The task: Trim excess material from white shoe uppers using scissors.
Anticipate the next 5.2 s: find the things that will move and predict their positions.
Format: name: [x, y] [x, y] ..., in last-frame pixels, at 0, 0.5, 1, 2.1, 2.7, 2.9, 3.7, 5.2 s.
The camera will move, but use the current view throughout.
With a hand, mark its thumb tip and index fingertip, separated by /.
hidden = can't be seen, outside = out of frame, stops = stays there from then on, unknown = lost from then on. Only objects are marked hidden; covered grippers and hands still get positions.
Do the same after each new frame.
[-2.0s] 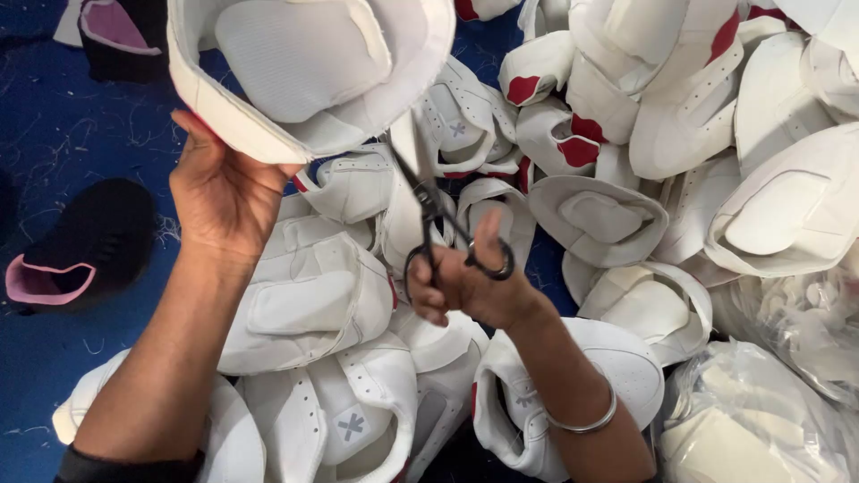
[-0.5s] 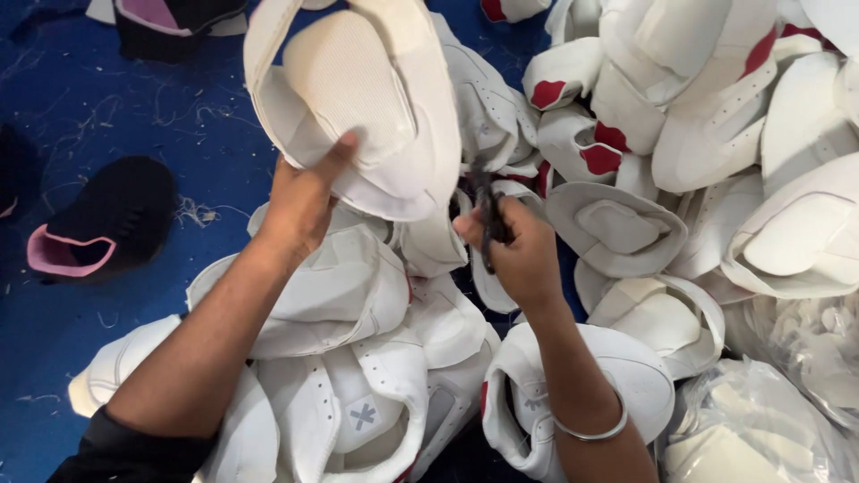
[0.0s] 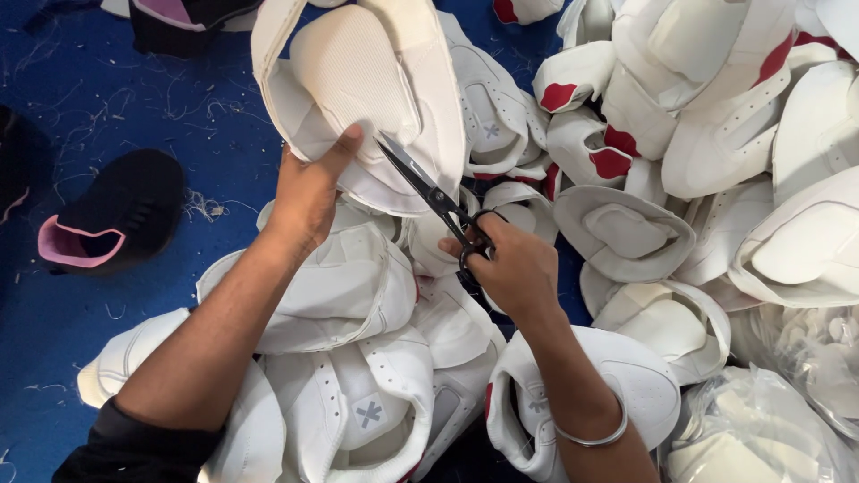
black-handled scissors: [440, 201] [440, 203] [448, 202] [466, 189] [471, 183] [509, 174] [605, 171] [598, 152]
white shoe upper with red heel: [362, 94] [363, 98] [350, 90] [383, 104] [406, 121] [387, 108] [445, 173] [424, 119]
left hand: [356, 130]/[340, 114] [357, 131]/[347, 116] [348, 123]/[336, 108] [375, 146]/[364, 123] [394, 166]/[375, 140] [383, 155]/[365, 130] [322, 111]/[382, 125] [368, 167]/[370, 120]
right hand: [447, 244]/[481, 247] [454, 241]/[489, 245] [439, 250]/[485, 258] [454, 236]/[468, 248] [450, 236]/[467, 250] [493, 225]/[490, 238] [555, 200]/[536, 201] [548, 189]/[538, 210]

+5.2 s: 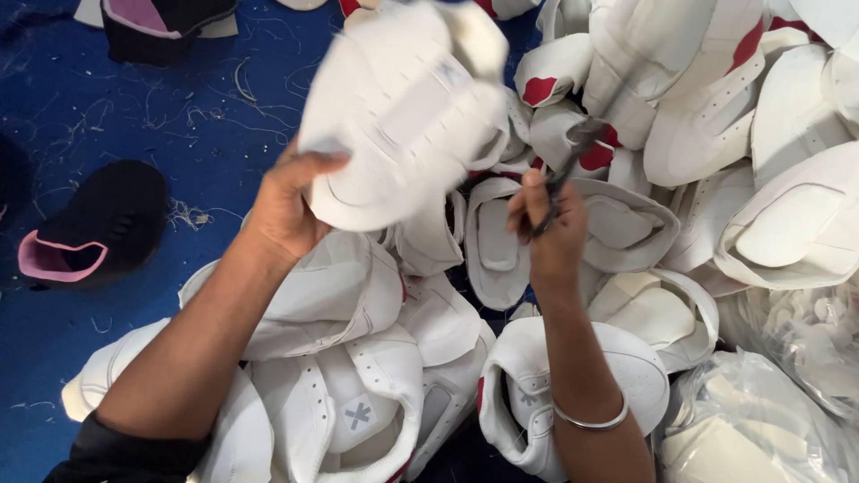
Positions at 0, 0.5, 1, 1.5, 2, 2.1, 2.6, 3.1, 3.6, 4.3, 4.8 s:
black-handled scissors: [580, 141] [438, 188] [438, 188] [437, 186] [440, 186] [442, 186] [447, 187] [443, 190] [435, 197] [470, 187] [605, 172]
white shoe upper with red heel: [403, 114] [337, 86] [329, 83] [338, 87] [342, 91] [343, 90] [345, 92] [350, 96] [367, 104] [354, 102] [491, 147]
left hand: [346, 165]/[349, 119] [287, 139]/[284, 80] [278, 133]/[271, 74] [283, 136]/[285, 76] [287, 137]/[287, 78] [287, 137]/[287, 78] [288, 139]/[293, 76] [298, 145]/[302, 81] [322, 163]/[323, 93] [317, 168]/[312, 96] [440, 291]/[438, 291]
right hand: [532, 181]/[524, 202] [439, 237]/[477, 238] [431, 240]/[481, 237] [461, 238]/[482, 222] [475, 231]/[484, 222] [474, 230]/[485, 222] [482, 226]/[495, 219] [477, 227]/[493, 226] [418, 254]/[476, 239] [447, 226]/[488, 237] [527, 222]/[517, 210]

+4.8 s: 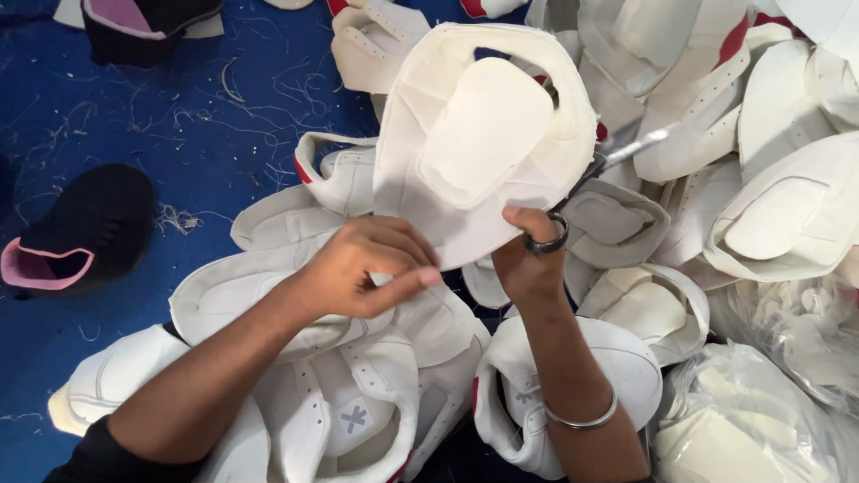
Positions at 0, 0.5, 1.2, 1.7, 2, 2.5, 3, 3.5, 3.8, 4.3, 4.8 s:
black-handled scissors: [595, 165] [627, 155] [678, 139] [494, 149] [450, 163] [462, 197] [450, 213] [472, 164] [472, 168] [447, 168] [441, 178]
white shoe upper with red heel: [481, 141] [502, 205] hidden hidden hidden hidden hidden hidden hidden hidden hidden
white shoe upper with red heel: [338, 174] [352, 175] [414, 125] [401, 168] [412, 156] [329, 78] [353, 91] [335, 73] [323, 70] [357, 101] [325, 90]
left hand: [432, 288]/[430, 287] [341, 160]/[320, 129] [366, 167]/[342, 137] [387, 178]/[366, 142] [404, 210]/[385, 157] [302, 134]/[278, 83] [321, 142]/[300, 81] [273, 130]/[270, 66] [269, 127]/[283, 77] [355, 164]/[344, 113] [319, 146]/[315, 94]
right hand: [518, 217]/[508, 204] [603, 204]/[573, 204] [594, 164]/[571, 161] [485, 206]/[485, 193] [451, 222]/[452, 221] [467, 254]/[512, 243] [454, 273]/[492, 272] [460, 218]/[474, 216] [448, 228]/[490, 222] [436, 234]/[472, 235] [450, 217]/[490, 214]

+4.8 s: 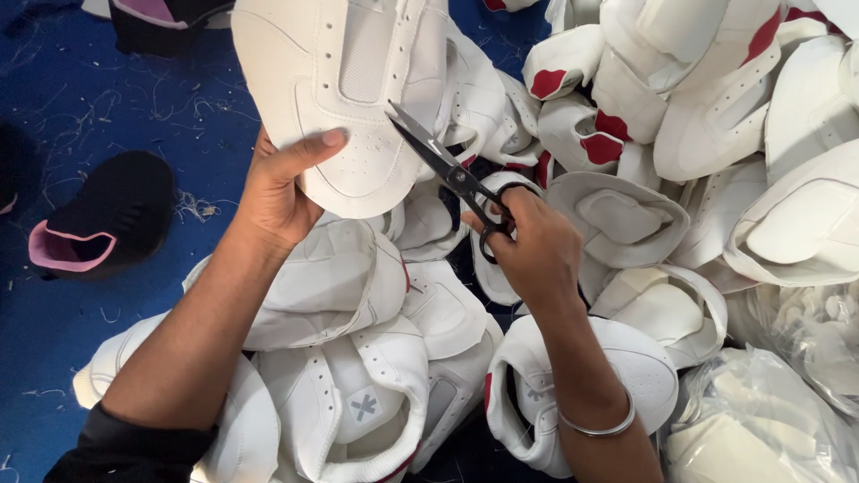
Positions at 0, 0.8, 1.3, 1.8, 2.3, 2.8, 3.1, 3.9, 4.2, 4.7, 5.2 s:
black-handled scissors: [459, 178] [461, 179] [451, 187] [450, 189] [525, 172] [573, 165] [569, 172] [449, 182] [444, 192] [452, 197] [455, 194]
white shoe upper with red heel: [349, 87] [353, 95] [364, 102] [380, 111] [428, 117] [466, 140] [464, 136] [377, 106] [378, 111] [394, 125] [388, 122]
left hand: [341, 142]/[338, 92] [344, 150]/[345, 98] [357, 162]/[354, 103] [365, 167]/[356, 108] [434, 234]/[437, 168] [407, 174]/[370, 119] [409, 177]/[401, 162] [346, 144]/[342, 124] [339, 147]/[337, 127] [351, 159]/[346, 139] [345, 152]/[344, 136]
right hand: [467, 217]/[507, 216] [475, 215]/[511, 213] [447, 234]/[504, 227] [453, 225]/[498, 225] [492, 255]/[474, 218] [479, 241]/[474, 230] [478, 229]/[479, 192] [449, 226]/[472, 222] [465, 229]/[487, 211] [494, 213]/[504, 203] [445, 250]/[501, 237]

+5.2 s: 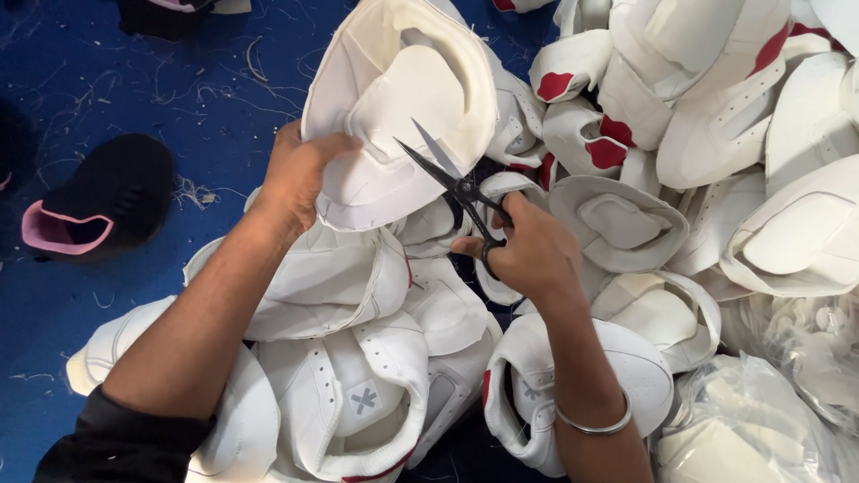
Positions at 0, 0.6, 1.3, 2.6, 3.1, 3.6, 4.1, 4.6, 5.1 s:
black-handled scissors: [463, 189] [442, 198] [448, 198] [453, 202] [602, 149] [768, 216] [621, 166] [626, 176] [594, 149]
white shoe upper with red heel: [399, 114] [412, 124] [412, 126] [408, 117] [491, 151] [841, 237] [761, 334] stops
white shoe upper with red heel: hidden hidden hidden hidden [392, 134] [434, 118] [443, 132] [482, 170] [456, 210]
left hand: [355, 143]/[353, 126] [370, 154]/[364, 139] [369, 153]/[364, 139] [365, 148]/[363, 129] [412, 196]/[429, 221] [407, 194]/[397, 138] [408, 188]/[413, 176] [370, 151]/[400, 130] [421, 231]/[424, 209]
right hand: [451, 245]/[507, 234] [442, 236]/[488, 243] [465, 228]/[498, 231] [447, 230]/[473, 242] [547, 199]/[537, 190] [768, 202]/[734, 194] [555, 193]/[538, 203] [561, 194]/[539, 159] [509, 200]/[507, 178]

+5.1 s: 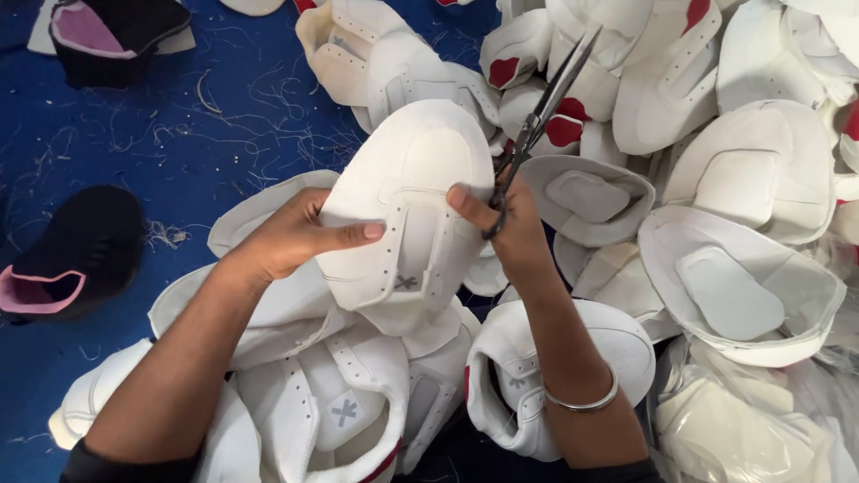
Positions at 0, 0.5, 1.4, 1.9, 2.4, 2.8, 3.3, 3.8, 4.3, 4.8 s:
black-handled scissors: [530, 131] [423, 177] [434, 164] [500, 163] [471, 147] [380, 204] [394, 192] [492, 157] [552, 162] [454, 190]
white shoe upper with red heel: [407, 212] [311, 124] [336, 133] [381, 150] [331, 141] [289, 121] [311, 129] [372, 180] [405, 113] [360, 133]
left hand: [376, 237]/[383, 215] [296, 147]/[309, 133] [315, 153]/[320, 130] [379, 213]/[368, 150] [275, 125]/[278, 116] [252, 121]/[252, 112] [270, 129]/[282, 118] [378, 240]/[412, 234] [368, 185]/[288, 125] [344, 171]/[349, 158]
right hand: [454, 194]/[455, 172] [425, 221]/[464, 221] [437, 213]/[462, 220] [443, 193]/[453, 201] [451, 197]/[463, 201] [408, 254]/[431, 243] [419, 242]/[434, 241] [456, 204]/[451, 199] [463, 202]/[481, 187] [420, 222]/[433, 217]

